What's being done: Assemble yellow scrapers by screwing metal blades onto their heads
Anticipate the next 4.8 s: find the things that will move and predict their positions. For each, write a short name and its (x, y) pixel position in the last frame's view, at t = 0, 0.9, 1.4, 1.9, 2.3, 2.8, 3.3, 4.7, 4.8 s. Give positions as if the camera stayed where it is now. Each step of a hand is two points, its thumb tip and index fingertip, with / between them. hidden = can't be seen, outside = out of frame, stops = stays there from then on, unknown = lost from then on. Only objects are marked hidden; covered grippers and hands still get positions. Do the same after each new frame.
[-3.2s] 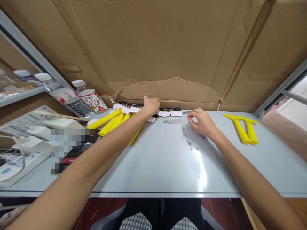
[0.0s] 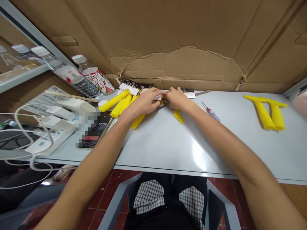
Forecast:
yellow T-shaped scraper handle: (263, 112) (263, 112) (263, 112) (263, 112) (263, 112) (262, 113) (261, 113) (187, 148) (187, 148)
yellow plastic clamp plate: hidden (164, 98) (167, 90) (164, 119) (165, 120) stops
yellow scrapers with card packaging: (139, 119) (140, 120) (144, 119) (145, 113) (149, 107) (145, 108) stops
left hand: (159, 101)/(167, 93) (157, 99)/(162, 91) (164, 101)/(165, 94) (152, 114)/(149, 105) (153, 114)/(153, 110) (127, 97)/(121, 89) unknown
right hand: (172, 99)/(165, 101) (171, 97)/(170, 95) (178, 89)/(175, 94) (174, 120)/(177, 122) (179, 116)/(179, 119) unknown

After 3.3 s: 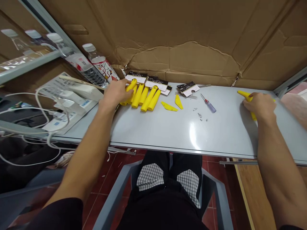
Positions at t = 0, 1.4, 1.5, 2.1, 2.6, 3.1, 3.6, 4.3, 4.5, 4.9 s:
yellow T-shaped scraper handle: (251, 107) (186, 132) (186, 132) (186, 132) (186, 131) (187, 131) (181, 126) (180, 127) stops
metal scraper blade: hidden hidden hidden hidden hidden hidden (189, 101) (183, 101) (182, 103) (181, 105)
right hand: (246, 103)/(250, 97) (211, 88)/(208, 92) (207, 89)/(202, 91) (196, 98)/(197, 102) (197, 101)/(195, 97) (198, 101)/(196, 103) (200, 101)/(195, 98) (192, 103)/(190, 103) (191, 104)/(189, 104) (191, 105)/(187, 106)

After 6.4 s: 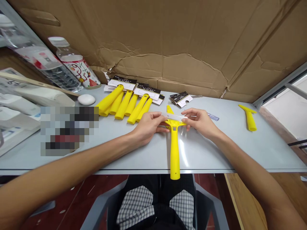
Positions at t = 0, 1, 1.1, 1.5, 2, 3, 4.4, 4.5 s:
yellow T-shaped scraper handle: (175, 146) (179, 147) (180, 148) (179, 148) (181, 148) (182, 146) (187, 138) (186, 140)
metal scraper blade: (175, 118) (174, 118) (174, 118) (175, 118) (174, 119) (177, 117) (182, 111) (182, 113)
left hand: (169, 118)/(172, 119) (167, 119)/(164, 111) (167, 119)/(164, 112) (169, 118)/(165, 111) (169, 119)/(164, 111) (170, 117)/(168, 110) (162, 109)/(168, 93) (162, 108)/(166, 96)
right hand: (181, 120)/(181, 117) (181, 119)/(181, 117) (181, 120)/(181, 116) (182, 121)/(182, 114) (182, 120)/(180, 119) (183, 119)/(184, 110) (190, 114)/(191, 106) (189, 115)/(189, 107)

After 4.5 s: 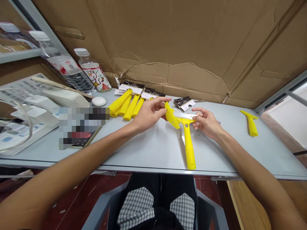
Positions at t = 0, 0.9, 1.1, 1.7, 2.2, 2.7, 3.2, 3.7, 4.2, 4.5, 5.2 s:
yellow T-shaped scraper handle: (189, 142) (186, 144) (186, 145) (187, 146) (186, 148) (183, 144) (184, 145) (182, 143) (182, 143) (182, 144) (188, 152)
yellow plastic clamp plate: (171, 116) (182, 119) (181, 119) (181, 121) (181, 124) (182, 121) (182, 122) (180, 121) (180, 122) (181, 122) (183, 128)
metal scraper blade: (186, 116) hidden hidden hidden hidden (185, 117) (184, 118) (182, 118) (182, 118) (182, 118) (180, 123)
left hand: (167, 111)/(171, 100) (176, 118)/(172, 117) (176, 118)/(172, 116) (175, 123)/(175, 120) (176, 124)/(175, 119) (177, 120)/(177, 123) (174, 120)/(177, 124) (172, 120)/(174, 123) (172, 120)/(175, 123) (172, 120)/(175, 123) (179, 126)/(181, 130)
right hand: (191, 118)/(192, 111) (189, 121)/(188, 117) (188, 121)/(188, 116) (188, 119)/(188, 119) (188, 122)/(187, 117) (188, 122)/(189, 115) (188, 123)/(188, 115) (204, 122)/(202, 122) (197, 123)/(194, 123) (197, 123)/(194, 124) (186, 122)/(184, 125)

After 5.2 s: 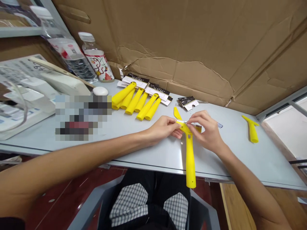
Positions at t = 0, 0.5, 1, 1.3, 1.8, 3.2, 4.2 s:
yellow T-shaped scraper handle: (190, 153) (189, 153) (189, 153) (189, 153) (189, 153) (182, 145) (176, 140)
yellow plastic clamp plate: (186, 128) (184, 129) (184, 129) (184, 129) (184, 128) (185, 122) (184, 118)
metal scraper blade: (184, 123) (181, 123) (181, 123) (181, 123) hidden (186, 118) (186, 114)
left hand: (182, 125)/(184, 130) (181, 126)/(183, 130) (181, 125)/(183, 129) (181, 125)/(182, 130) (180, 125)/(181, 130) (179, 118)/(180, 121) (179, 118)/(178, 110)
right hand: (191, 122)/(188, 125) (189, 127)/(181, 128) (191, 127)/(179, 127) (190, 128)/(177, 128) (190, 128)/(179, 126) (188, 125)/(187, 121) (188, 122)/(187, 116)

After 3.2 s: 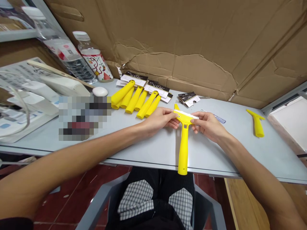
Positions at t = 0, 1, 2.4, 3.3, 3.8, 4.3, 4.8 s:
yellow T-shaped scraper handle: (184, 142) (178, 137) (176, 136) (174, 139) (175, 143) stops
yellow plastic clamp plate: (185, 119) (185, 114) (193, 107) (191, 111) stops
metal scraper blade: (187, 114) (187, 110) hidden hidden (190, 120) (185, 112) (183, 115)
left hand: (179, 115)/(181, 118) (180, 115)/(179, 106) (178, 116)/(179, 114) (178, 118)/(179, 116) (180, 121)/(180, 120) (183, 125)/(180, 124) (182, 120)/(182, 118)
right hand: (189, 122)/(189, 118) (189, 118)/(188, 112) (197, 110)/(197, 111) (191, 119)/(190, 115) (190, 121)/(186, 118) (191, 118)/(190, 117) (188, 123)/(191, 119)

